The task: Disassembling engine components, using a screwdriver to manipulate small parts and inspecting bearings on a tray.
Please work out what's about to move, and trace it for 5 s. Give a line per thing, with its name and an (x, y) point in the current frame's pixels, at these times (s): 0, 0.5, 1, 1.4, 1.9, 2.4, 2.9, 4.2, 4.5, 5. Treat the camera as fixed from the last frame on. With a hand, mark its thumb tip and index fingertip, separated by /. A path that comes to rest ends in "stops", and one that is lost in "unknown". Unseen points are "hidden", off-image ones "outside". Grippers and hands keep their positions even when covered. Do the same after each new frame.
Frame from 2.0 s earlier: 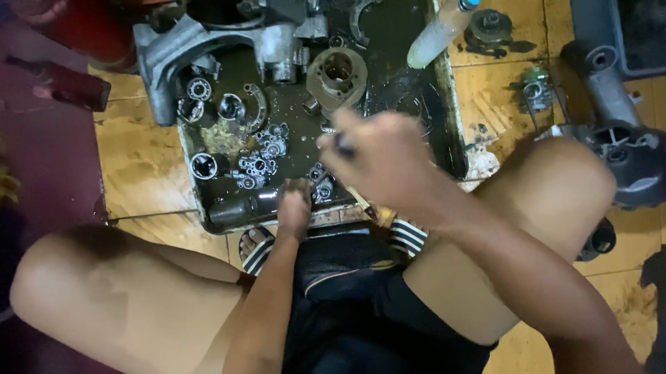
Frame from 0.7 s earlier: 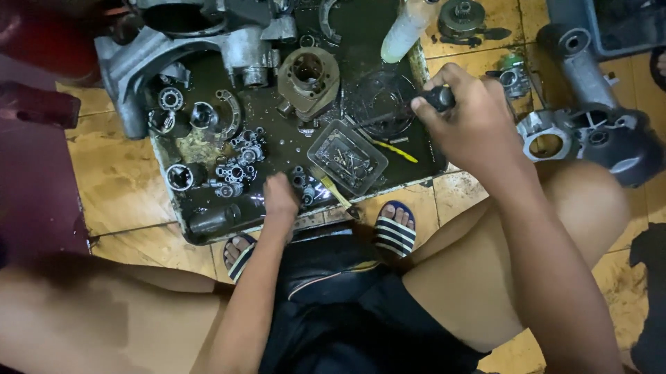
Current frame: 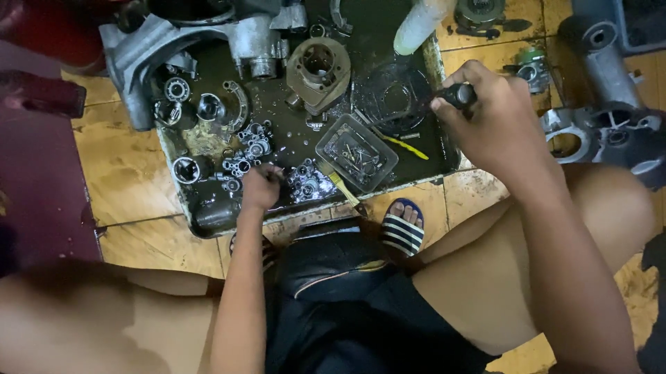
long screwdriver with dark red handle: (429, 105) (427, 110) (422, 109) (418, 108) (418, 108) (416, 114) (397, 114) (292, 170) stops
left hand: (277, 176)/(284, 177) (279, 179)/(286, 171) (281, 177)/(285, 172) (288, 179)/(289, 177) (286, 182)/(289, 177) (291, 180)/(293, 179) (288, 184)/(292, 182) (304, 184)/(295, 179) (303, 182)/(297, 180) (301, 186)/(295, 189)
right hand: (435, 101)/(453, 104) (437, 104)/(453, 98) (432, 104)/(444, 102) (423, 105)/(435, 94) (424, 108)/(434, 96) (425, 113)/(431, 97) (410, 105)/(418, 95) (310, 177)/(297, 164) (314, 178)/(293, 165) (324, 173)/(292, 163)

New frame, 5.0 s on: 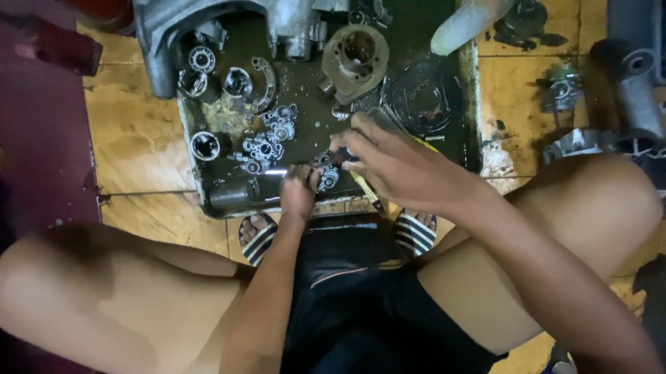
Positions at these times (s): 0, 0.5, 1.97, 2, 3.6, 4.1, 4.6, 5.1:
right hand: (374, 166)/(343, 152) (372, 183)/(330, 169) (329, 165)/(327, 145) (328, 165)/(325, 145) (306, 186)/(300, 162) (327, 169)/(326, 150) (313, 171)/(313, 150) (315, 178)/(327, 154)

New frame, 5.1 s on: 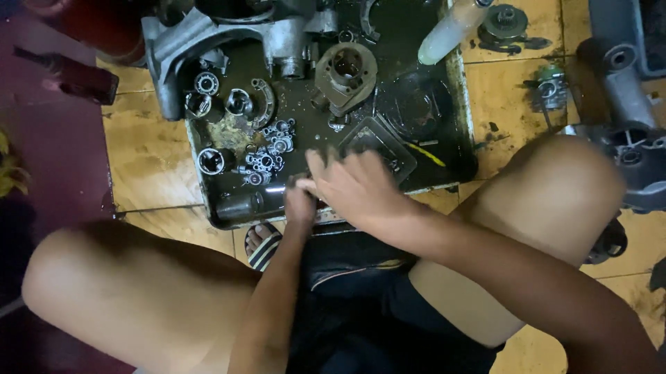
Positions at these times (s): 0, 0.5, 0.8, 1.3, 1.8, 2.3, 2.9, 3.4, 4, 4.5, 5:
right hand: (304, 181)/(315, 158) (309, 189)/(297, 169) (312, 191)/(300, 168) (301, 179)/(312, 157) (314, 190)/(298, 169) (289, 167)/(298, 146) (321, 187)/(306, 175) (301, 177)/(293, 153) (305, 178)/(308, 164) (313, 179)/(307, 169) (327, 186)/(299, 166)

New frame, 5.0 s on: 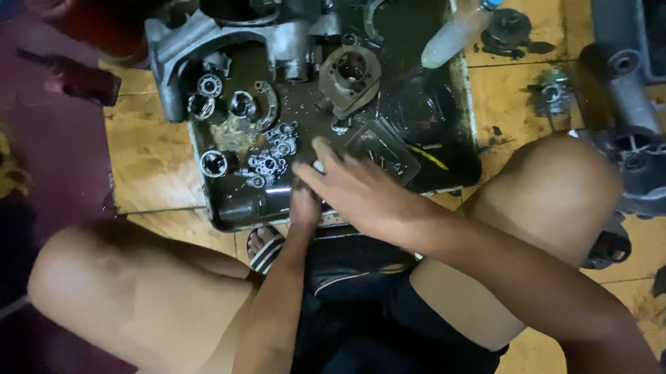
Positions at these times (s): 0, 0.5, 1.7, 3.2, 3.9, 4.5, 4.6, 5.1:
long screwdriver with dark red handle: hidden hidden (414, 118) (457, 136) (427, 127) (429, 133) stops
right hand: (333, 190)/(305, 170) (321, 181)/(312, 165) (391, 112)/(418, 99) (473, 165)/(489, 154) (427, 173)/(430, 149) (373, 182)/(368, 160) (374, 186)/(364, 166) (380, 186)/(378, 167)

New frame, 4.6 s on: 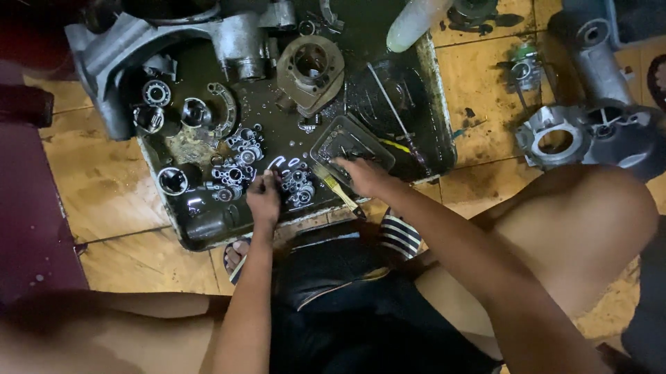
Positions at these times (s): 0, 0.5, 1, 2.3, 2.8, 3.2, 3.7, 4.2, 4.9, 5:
left hand: (271, 169)/(280, 174) (277, 177)/(275, 176) (287, 170)/(275, 164) (315, 184)/(284, 174) (320, 195)/(286, 178) (317, 197)/(277, 171) stops
right hand: (352, 187)/(339, 165) (358, 185)/(354, 165) (377, 182)/(369, 163) (375, 171)/(369, 163) (352, 180)/(351, 182) (355, 180)/(357, 181) (298, 176)/(293, 175) (292, 180)/(291, 182) (303, 170)/(296, 173) (299, 174)/(293, 175)

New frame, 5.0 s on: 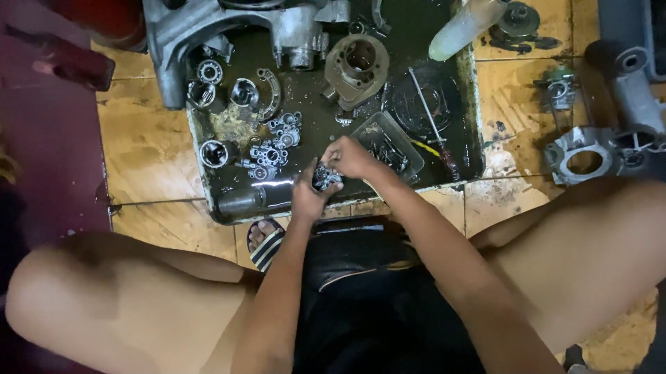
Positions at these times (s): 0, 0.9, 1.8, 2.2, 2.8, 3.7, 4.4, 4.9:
right hand: (330, 164)/(324, 164) (341, 162)/(337, 161) (337, 161)/(333, 161) (338, 163)/(333, 164) (335, 170)/(333, 173) (324, 167)/(322, 169) (319, 169)/(320, 163) (325, 177)/(328, 175)

